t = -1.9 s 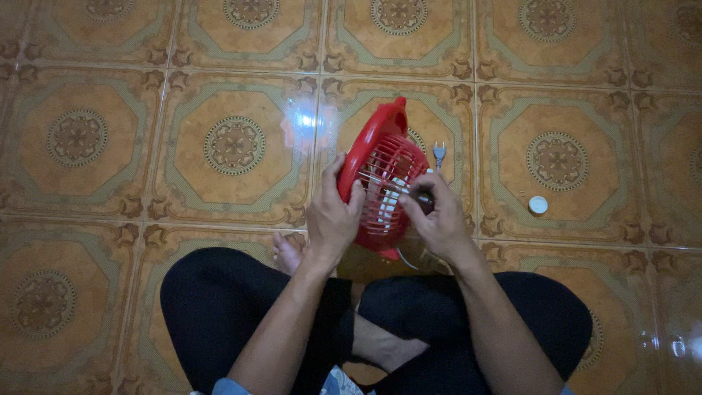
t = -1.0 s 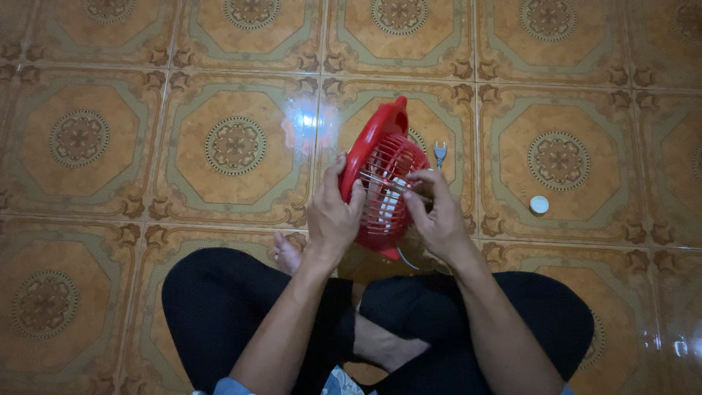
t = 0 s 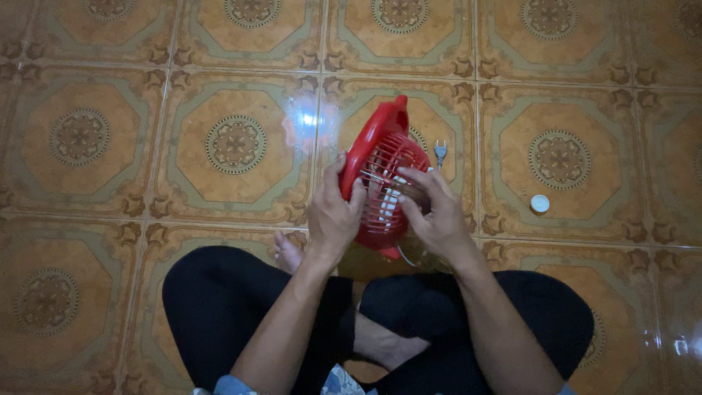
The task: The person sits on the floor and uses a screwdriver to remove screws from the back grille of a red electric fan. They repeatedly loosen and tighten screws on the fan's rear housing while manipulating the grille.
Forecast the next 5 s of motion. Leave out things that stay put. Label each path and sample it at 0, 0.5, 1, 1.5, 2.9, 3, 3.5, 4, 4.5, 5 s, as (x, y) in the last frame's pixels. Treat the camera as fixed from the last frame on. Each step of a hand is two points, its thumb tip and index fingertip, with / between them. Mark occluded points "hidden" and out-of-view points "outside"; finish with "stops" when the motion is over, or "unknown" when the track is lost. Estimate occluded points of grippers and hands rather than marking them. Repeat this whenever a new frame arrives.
right hand: (404, 199)/(404, 171) (406, 194)/(409, 158) (413, 187)/(420, 151) (417, 186)/(416, 158) (404, 191)/(403, 164) (410, 185)/(405, 165) (406, 187)/(404, 165) (403, 188)/(405, 164) (407, 186)/(404, 165) (399, 194)/(400, 166)

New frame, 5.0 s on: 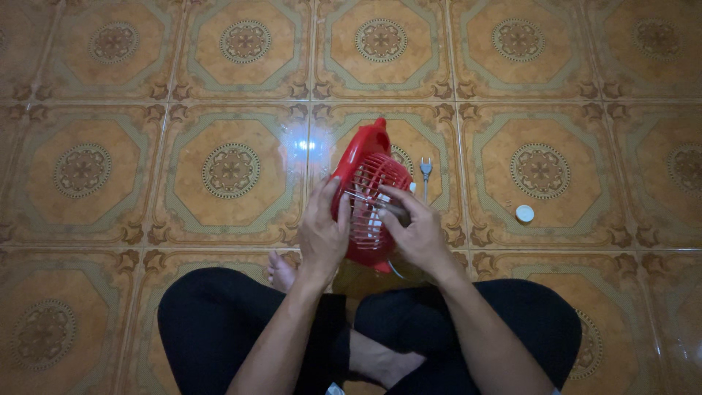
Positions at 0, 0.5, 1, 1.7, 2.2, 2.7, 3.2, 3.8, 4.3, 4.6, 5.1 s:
left hand: (345, 197)/(335, 177) (345, 196)/(337, 177) (347, 201)/(347, 188) (345, 200)/(327, 182) (344, 198)/(330, 183) (345, 200)/(329, 184) (346, 201)/(331, 185) (343, 199)/(328, 182) stops
right hand: (383, 211)/(382, 185) (379, 214)/(379, 190) (378, 215)/(377, 191) (394, 200)/(386, 185) (391, 203)/(386, 182) (388, 212)/(393, 183) (395, 210)/(397, 183) (389, 210)/(387, 184) (385, 206)/(391, 177) (385, 215)/(387, 181) (381, 213)/(380, 192)

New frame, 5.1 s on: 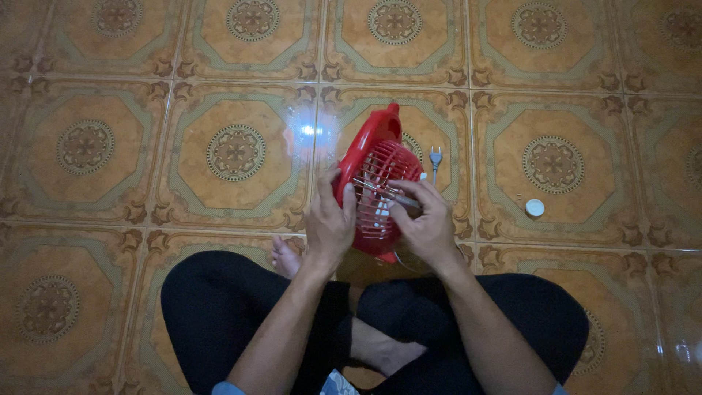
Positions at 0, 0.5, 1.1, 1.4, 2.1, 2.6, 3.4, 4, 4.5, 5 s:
dark-handled screwdriver: (396, 196) (392, 195) (399, 190) (381, 200) (388, 200) stops
left hand: (348, 185)/(336, 167) (345, 183)/(335, 166) (325, 177)/(316, 160) (318, 175)/(322, 161) (329, 181)/(330, 165) (332, 182)/(331, 164) (335, 184)/(332, 167) stops
right hand: (393, 202)/(393, 180) (393, 198)/(390, 183) (396, 196)/(399, 183) (379, 203)/(382, 189) (388, 200)/(391, 194) (395, 195)/(391, 196) (384, 208)/(383, 201) (387, 203)/(389, 197) (388, 200)/(392, 197) (391, 203)/(395, 199)

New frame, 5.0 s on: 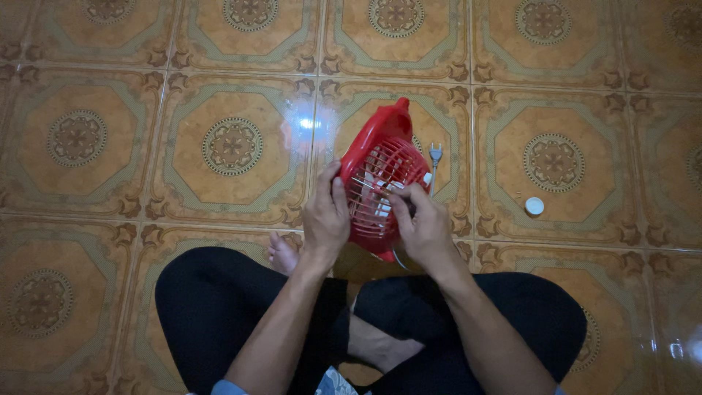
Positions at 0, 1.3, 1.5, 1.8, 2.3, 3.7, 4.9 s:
left hand: (338, 179)/(337, 161) (352, 188)/(339, 159) (353, 188)/(338, 157) (351, 189)/(337, 159) (352, 187)/(338, 157) (350, 186)/(334, 158) (331, 170)/(335, 154)
right hand: (394, 198)/(397, 194) (410, 185)/(408, 205) (401, 194)/(408, 197) (393, 205)/(406, 200) (404, 192)/(406, 187) (395, 197)/(394, 176) (391, 194)/(396, 176)

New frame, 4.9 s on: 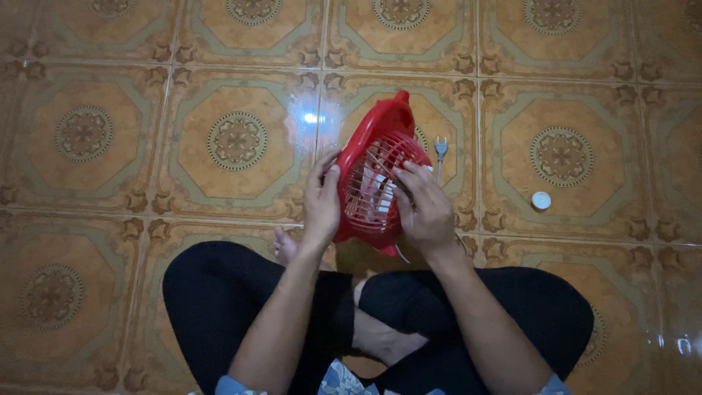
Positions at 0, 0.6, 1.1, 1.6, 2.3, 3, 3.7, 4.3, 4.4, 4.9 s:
red electric fan: (380, 174) (378, 172) (376, 178) (373, 175) (378, 164) (385, 156) (387, 150) (391, 150) stops
dark-handled screwdriver: (394, 178) (401, 178) (385, 190) (417, 172) (401, 175) (397, 179) (392, 185) (395, 189) stops
left hand: (334, 165)/(338, 149) (333, 166)/(331, 152) (355, 149)/(343, 137) (368, 122)/(362, 113) (354, 147)/(344, 121) (357, 160)/(343, 134) (351, 169)/(342, 145) (354, 176)/(342, 140) (353, 177)/(342, 140) (359, 177)/(348, 145)
right hand: (395, 188)/(400, 170) (401, 185)/(407, 170) (389, 200)/(394, 186) (414, 176)/(420, 167) (402, 177)/(402, 164) (409, 174)/(397, 174) (397, 188)/(389, 193) (392, 195)/(390, 190) (389, 195)/(389, 186) (389, 198)/(395, 185)

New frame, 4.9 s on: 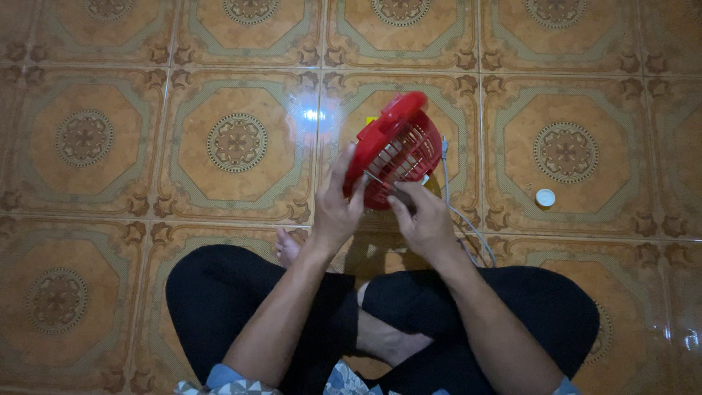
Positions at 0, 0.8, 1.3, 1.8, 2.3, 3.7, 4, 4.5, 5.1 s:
red electric fan: (395, 151) (395, 152) (392, 151) (380, 156) (377, 161) (396, 146) (397, 145) (415, 159) (411, 159)
dark-handled screwdriver: (397, 192) (396, 191) (402, 191) (416, 184) (419, 202) (403, 194) (405, 194) (416, 191) (417, 192)
left hand: (361, 178)/(349, 147) (358, 180)/(347, 144) (353, 174)/(340, 143) (338, 169)/(324, 152) (327, 178)/(323, 170) (386, 202)/(353, 171) (382, 196)/(344, 165) (379, 200)/(355, 153) (371, 181)/(354, 145)
right hand: (392, 199)/(398, 186) (390, 197)/(398, 185) (396, 195)/(406, 186) (411, 187)/(421, 180) (402, 198)/(410, 192) (393, 193)/(403, 186) (396, 190)/(404, 184) (413, 192)/(418, 181) (420, 192)/(424, 189)

